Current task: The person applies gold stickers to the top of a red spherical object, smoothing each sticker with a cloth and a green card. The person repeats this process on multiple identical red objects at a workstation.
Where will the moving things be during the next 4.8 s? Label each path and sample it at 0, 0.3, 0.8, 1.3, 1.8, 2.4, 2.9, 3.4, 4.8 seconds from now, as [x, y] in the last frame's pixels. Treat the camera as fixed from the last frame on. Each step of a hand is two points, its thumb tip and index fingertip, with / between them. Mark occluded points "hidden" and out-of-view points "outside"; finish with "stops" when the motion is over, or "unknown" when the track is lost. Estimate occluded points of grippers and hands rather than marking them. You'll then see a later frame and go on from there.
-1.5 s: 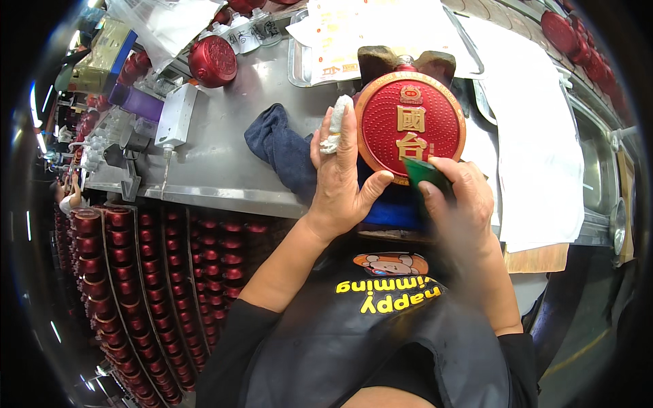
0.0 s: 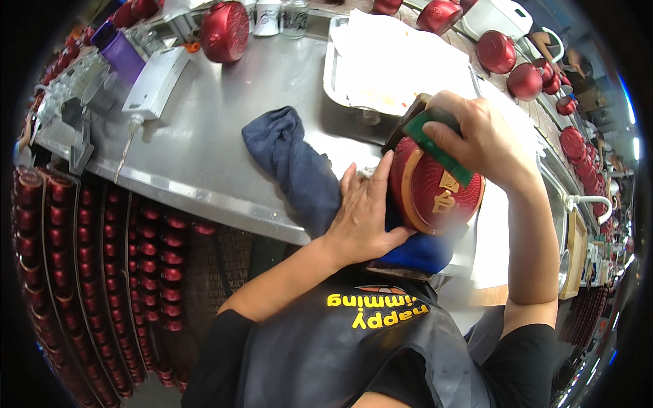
green card: [434, 143] [479, 151] [444, 233] [465, 222] [463, 218] [466, 219] [476, 224] [470, 229] [461, 209]
dark navy cloth: [294, 165] [294, 165] [294, 165] [294, 165] [294, 165] [294, 165] [294, 165] [314, 190] [431, 174]
left hand: [407, 229]/[386, 150] [404, 230]/[388, 150] [413, 228]/[379, 146] [415, 225]/[376, 145] [404, 281]/[421, 236] [405, 279]/[440, 244] [466, 179]/[468, 136] [314, 162]/[307, 138] [430, 232]/[452, 208]
right hand: [431, 125]/[435, 111] [480, 135]/[481, 129] [441, 229]/[458, 217] [465, 222]/[473, 209] [465, 217]/[471, 203] [469, 223]/[469, 210] [480, 227]/[479, 216] [479, 227]/[478, 214] [466, 210]/[464, 199]

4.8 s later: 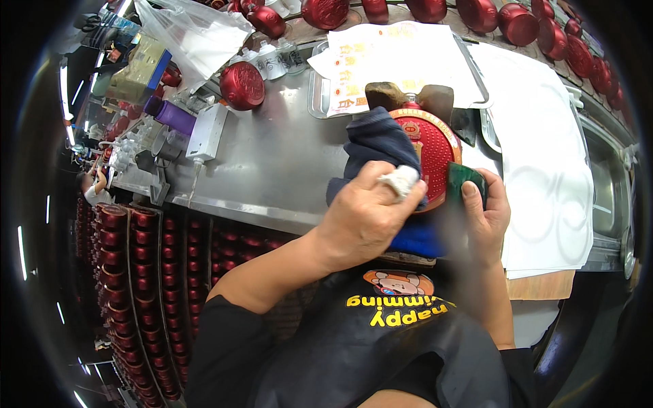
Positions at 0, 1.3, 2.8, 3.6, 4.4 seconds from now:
green card: [464, 184] [459, 190] [500, 210] [499, 207] [476, 190]
dark navy cloth: [375, 151] [388, 143] [394, 163] [362, 178] [344, 195]
left hand: [404, 209]/[423, 180] [420, 189]/[430, 178] [446, 207]/[461, 188] [403, 220]/[419, 201] [343, 155]/[340, 135]
right hand: [466, 183]/[468, 172] [459, 186]/[461, 177] [507, 206]/[507, 192] [507, 200]/[508, 185] [479, 180]/[480, 161]

